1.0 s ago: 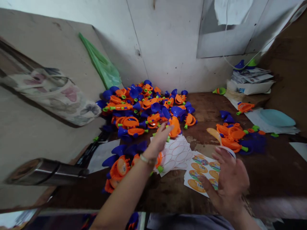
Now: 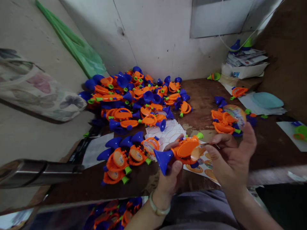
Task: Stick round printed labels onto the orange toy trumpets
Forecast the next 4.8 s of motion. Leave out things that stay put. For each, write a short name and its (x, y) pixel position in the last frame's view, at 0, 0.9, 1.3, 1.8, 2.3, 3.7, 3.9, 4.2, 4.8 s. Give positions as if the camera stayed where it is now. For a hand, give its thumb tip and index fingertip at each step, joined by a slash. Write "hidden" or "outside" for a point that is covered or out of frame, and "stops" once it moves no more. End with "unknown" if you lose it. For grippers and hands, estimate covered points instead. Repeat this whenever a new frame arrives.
orange toy trumpet with blue bell: (180, 152) (182, 152) (182, 151) (180, 151) (180, 150) hidden (182, 148) (180, 143) (178, 149)
orange oval label: (198, 153) (190, 151) (189, 151) (188, 151) (187, 151) hidden hidden (180, 150) hidden
multicoloured oval label: (235, 116) (219, 121) (218, 118) (218, 117) (207, 113) (223, 114) (203, 114) (200, 120) (174, 150)
left hand: (180, 159)/(178, 146) (190, 160)/(181, 151) (188, 156)/(180, 150) (184, 153)/(177, 151) (183, 155)/(177, 151) unknown
right hand: (206, 146)/(243, 122) (195, 147)/(225, 125) (195, 146)/(224, 125) (197, 144)/(223, 127) (193, 141)/(214, 122) (195, 135)/(223, 116) (193, 139)/(211, 118) (191, 142)/(206, 125) (178, 181)/(185, 155)

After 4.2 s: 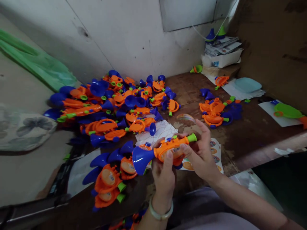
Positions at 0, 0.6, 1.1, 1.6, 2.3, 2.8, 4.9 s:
orange toy trumpet with blue bell: (166, 151) (169, 154) (171, 153) (171, 153) (171, 154) (168, 154) hidden
bunch of labelled toy trumpets: (117, 172) (117, 172) (117, 172) (117, 172) (117, 172) (117, 172) outside
multicoloured oval label: (186, 118) (162, 158) (174, 159) (173, 160) (174, 159) (172, 160) hidden
left hand: (168, 149)/(163, 141) (178, 162)/(166, 145) (180, 168)/(165, 142) (179, 166)/(166, 143) (172, 162)/(166, 145) (172, 164)/(164, 145) (134, 229)/(136, 226)
right hand: (181, 143)/(193, 121) (172, 190)/(172, 163) (176, 151)/(182, 150) (175, 151)/(180, 152) (176, 150)/(178, 152) (176, 147)/(182, 133) outside/(149, 229)

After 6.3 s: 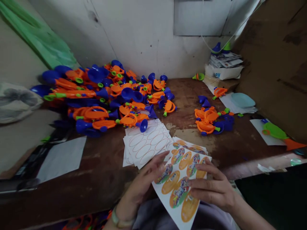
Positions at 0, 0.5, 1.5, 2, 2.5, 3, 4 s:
orange toy trumpet with blue bell: (131, 121) (131, 121) (131, 121) (131, 121) (131, 121) (131, 120) (143, 177)
sheet of oval printed labels: (181, 182) (172, 158) (167, 175) (164, 160) (164, 165) (160, 169) (160, 169)
orange oval label: (171, 182) (168, 170) (163, 164) (161, 160) (166, 166) (166, 186) (163, 149)
multicoloured oval label: (164, 174) (157, 172) (163, 177) (161, 147) (169, 146) (168, 139) (165, 125)
orange oval label: (190, 207) (189, 168) hidden hidden hidden (175, 160) hidden
multicoloured oval label: (180, 192) (178, 168) hidden hidden hidden (167, 159) hidden
left hand: (164, 162)/(169, 152) (163, 163)/(162, 152) (161, 161)/(163, 184) (150, 148)/(153, 150) (158, 146)/(160, 154) (144, 132)/(147, 124) (137, 189)/(147, 144)
right hand: (199, 188)/(190, 195) (190, 162)/(186, 146) (171, 164)/(161, 166) (171, 173)/(164, 162) (178, 158)/(164, 156) (174, 180)/(165, 184) (158, 151)/(175, 127)

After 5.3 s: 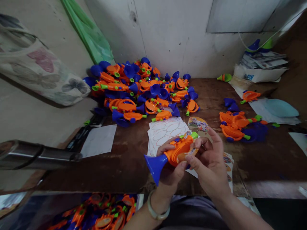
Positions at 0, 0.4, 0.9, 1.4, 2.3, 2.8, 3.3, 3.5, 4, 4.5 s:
orange toy trumpet with blue bell: (174, 155) (174, 153) (173, 151) (172, 151) (171, 155) (175, 144) (179, 145) (182, 146) (181, 144) (179, 145)
orange oval label: (187, 155) (187, 154) (186, 153) (184, 153) (180, 155) (178, 148) hidden hidden hidden hidden
multicoloured oval label: (198, 124) (198, 124) (196, 125) (194, 125) (199, 120) (193, 122) (185, 152) (190, 151) (187, 151) (185, 152)
left hand: (187, 161)/(173, 149) (181, 157)/(173, 149) (180, 156)/(173, 148) (178, 155)/(172, 149) (175, 157)/(167, 152) (169, 147)/(169, 141) (178, 155)/(171, 138) (185, 162)/(175, 140) (181, 158)/(173, 143) (177, 156)/(172, 143)
right hand: (184, 155)/(206, 130) (185, 155)/(205, 130) (183, 153)/(203, 128) (183, 152)/(201, 130) (187, 144)/(204, 127) (191, 141)/(200, 123) (190, 159)/(193, 150) (188, 150)/(198, 145) (184, 154)/(195, 146) (184, 153)/(194, 147)

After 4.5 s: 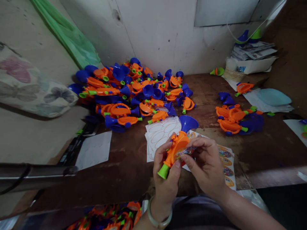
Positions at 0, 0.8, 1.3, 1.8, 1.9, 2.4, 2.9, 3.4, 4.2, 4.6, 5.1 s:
orange toy trumpet with blue bell: (177, 147) (179, 153) (129, 154) (127, 156) stops
sheet of oval printed labels: (193, 142) (193, 142) (192, 153) (182, 152) (183, 152) (181, 151) (181, 149) (175, 151) (173, 142) (170, 130) (170, 130)
orange oval label: hidden hidden (203, 164) (189, 175) (194, 172) (193, 167) (190, 170) (186, 163) (181, 191) (195, 177) (203, 162)
multicoloured oval label: hidden hidden (195, 161) (181, 164) (185, 162) (185, 160) (181, 165) (186, 138) (189, 178) (190, 144) (206, 120)
left hand: (176, 158)/(170, 145) (177, 164)/(170, 150) (145, 163)/(140, 150) (181, 165)/(177, 148) (182, 159)/(177, 147) (185, 158)/(176, 146) (167, 146)/(170, 143) (170, 147)/(165, 140) (168, 138)/(168, 135) (158, 118)/(155, 110) (163, 120)/(164, 113)
right hand: (183, 154)/(193, 148) (182, 141)/(206, 116) (198, 145)/(194, 133) (201, 134)/(202, 126) (200, 136)/(202, 128) (189, 149)/(189, 149) (194, 158)/(188, 162) (193, 151)/(196, 140) (193, 170)/(190, 181) (200, 157)/(208, 145) (203, 145)/(213, 128)

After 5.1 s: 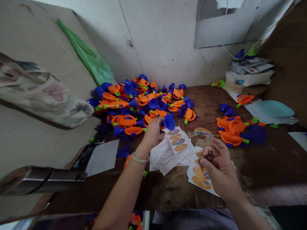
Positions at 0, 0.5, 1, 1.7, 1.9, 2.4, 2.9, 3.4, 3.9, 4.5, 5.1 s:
orange toy trumpet with blue bell: (162, 123) (170, 167) (171, 168) (171, 166) (171, 165) (168, 169) (167, 168) (168, 165) (166, 165) (165, 166) (163, 172)
orange oval label: (200, 174) (179, 173) (181, 166) (180, 164) (180, 164) (179, 166) (178, 166) (179, 162) (182, 162) (179, 163) (188, 160)
multicoloured oval label: (203, 134) (190, 129) (199, 134) (196, 131) (196, 134) (198, 140) (192, 133) (201, 141) (202, 133) (199, 132) (206, 127)
left hand: (165, 131)/(166, 124) (177, 179)/(165, 147) (180, 175)/(172, 152) (179, 173)/(171, 153) (179, 170)/(171, 153) (177, 171)/(171, 159) (177, 171)/(169, 161) (175, 169)/(171, 163) (176, 168)/(175, 166) (169, 171)/(170, 166) (166, 178)/(164, 169)
right hand: (200, 157)/(209, 141) (182, 166)/(195, 141) (186, 161)/(204, 138) (185, 161)/(203, 139) (185, 161)/(203, 139) (186, 158)/(206, 145) (185, 157)/(202, 144) (188, 160)/(208, 145) (188, 155)/(205, 138) (183, 161)/(203, 140) (187, 159)/(210, 136)

